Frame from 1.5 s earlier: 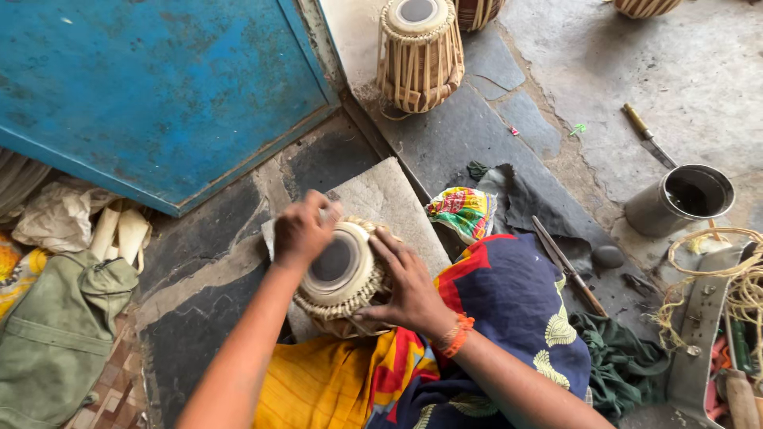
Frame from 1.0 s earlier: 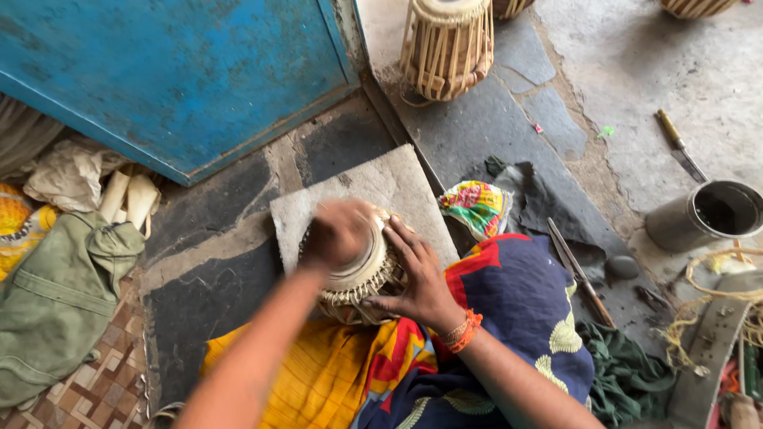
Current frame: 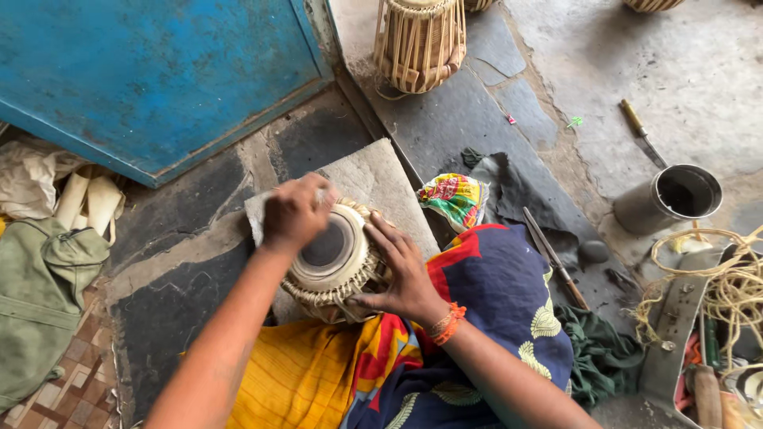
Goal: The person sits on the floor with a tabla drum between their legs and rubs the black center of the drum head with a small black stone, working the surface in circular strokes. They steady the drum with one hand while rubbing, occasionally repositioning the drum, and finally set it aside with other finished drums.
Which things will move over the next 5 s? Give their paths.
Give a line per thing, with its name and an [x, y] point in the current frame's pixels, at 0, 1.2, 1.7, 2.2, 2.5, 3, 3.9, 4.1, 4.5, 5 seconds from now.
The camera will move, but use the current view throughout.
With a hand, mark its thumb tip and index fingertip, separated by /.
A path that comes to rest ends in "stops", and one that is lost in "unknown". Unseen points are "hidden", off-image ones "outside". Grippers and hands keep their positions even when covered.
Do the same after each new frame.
small tabla drum with black center: [333, 257] [335, 256] [334, 255] [339, 258] [342, 257] [348, 261] [340, 255] [349, 257] [352, 267] [385, 258]
small black rubbing stone: [320, 198] [320, 198] hidden hidden hidden hidden hidden hidden hidden [369, 209]
left hand: [348, 206]/[343, 199] [349, 205]/[345, 203] [357, 209]/[342, 215] [351, 203]/[347, 197] [356, 203]/[355, 195] [366, 204]/[364, 203] [383, 216]/[380, 205] [379, 212]/[376, 202] [383, 204]/[371, 171] [339, 217]/[354, 204]
right hand: [354, 300]/[368, 224] [356, 300]/[372, 223] [358, 298]/[372, 225] [362, 300]/[376, 224] [368, 298]/[379, 224] [369, 298]/[380, 222] [374, 296]/[386, 224] [378, 298]/[390, 225] [376, 280]/[383, 225] [362, 228]/[371, 213]

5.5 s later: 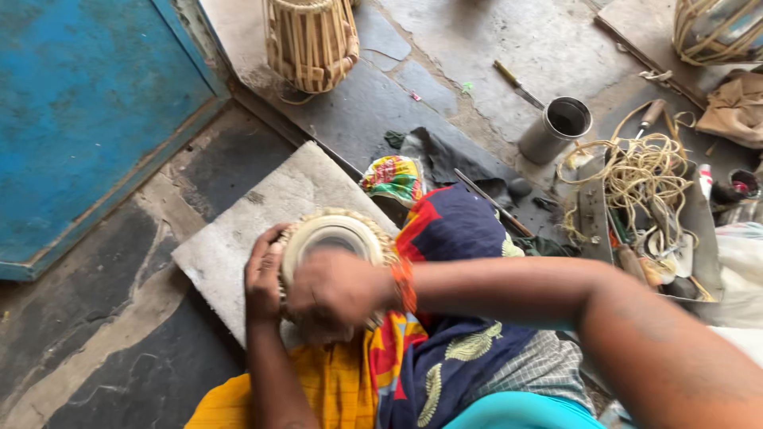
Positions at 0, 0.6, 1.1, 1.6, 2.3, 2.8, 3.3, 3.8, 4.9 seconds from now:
small tabla drum with black center: [339, 260] [336, 259] [347, 273] [349, 276] [353, 282] [344, 284] [358, 260] [380, 244] [360, 267]
left hand: [276, 245]/[286, 225] [274, 247]/[283, 227] [289, 245]/[295, 225] [292, 245]/[297, 226] [295, 248]/[296, 229] [277, 247]/[281, 250] [305, 240]/[312, 219] [324, 212]/[322, 198] [311, 236]/[305, 222]
right hand: [305, 272]/[292, 257] [316, 290]/[299, 278] [328, 282]/[320, 267] [332, 257]/[333, 237] [333, 285]/[307, 268] [314, 291]/[305, 273] [357, 287]/[329, 272] [349, 268]/[332, 251] [341, 255]/[346, 236]

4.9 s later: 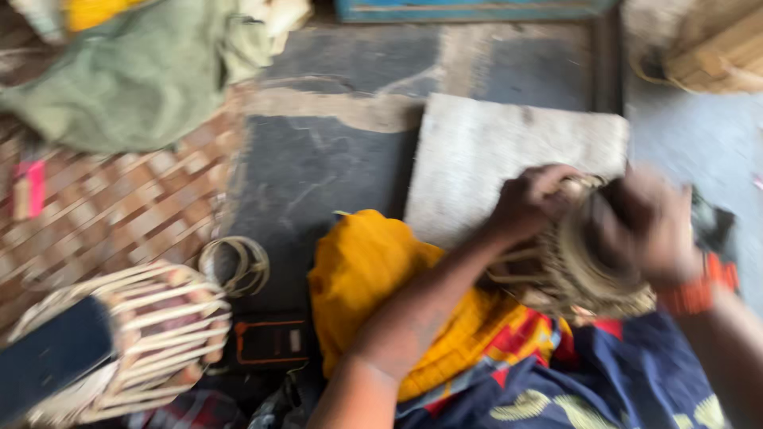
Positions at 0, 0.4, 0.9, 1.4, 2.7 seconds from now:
small tabla drum with black center: [578, 256] [580, 252] [582, 262] [588, 265] [595, 242]
left hand: [577, 191]/[580, 175] [581, 195]/[581, 178] [588, 191]/[581, 178] [603, 187]/[592, 165] [575, 182]/[576, 173]
right hand: [583, 231]/[604, 223] [585, 211]/[599, 210] [572, 271]/[582, 270] [589, 274]/[599, 277] [579, 225]/[600, 216]

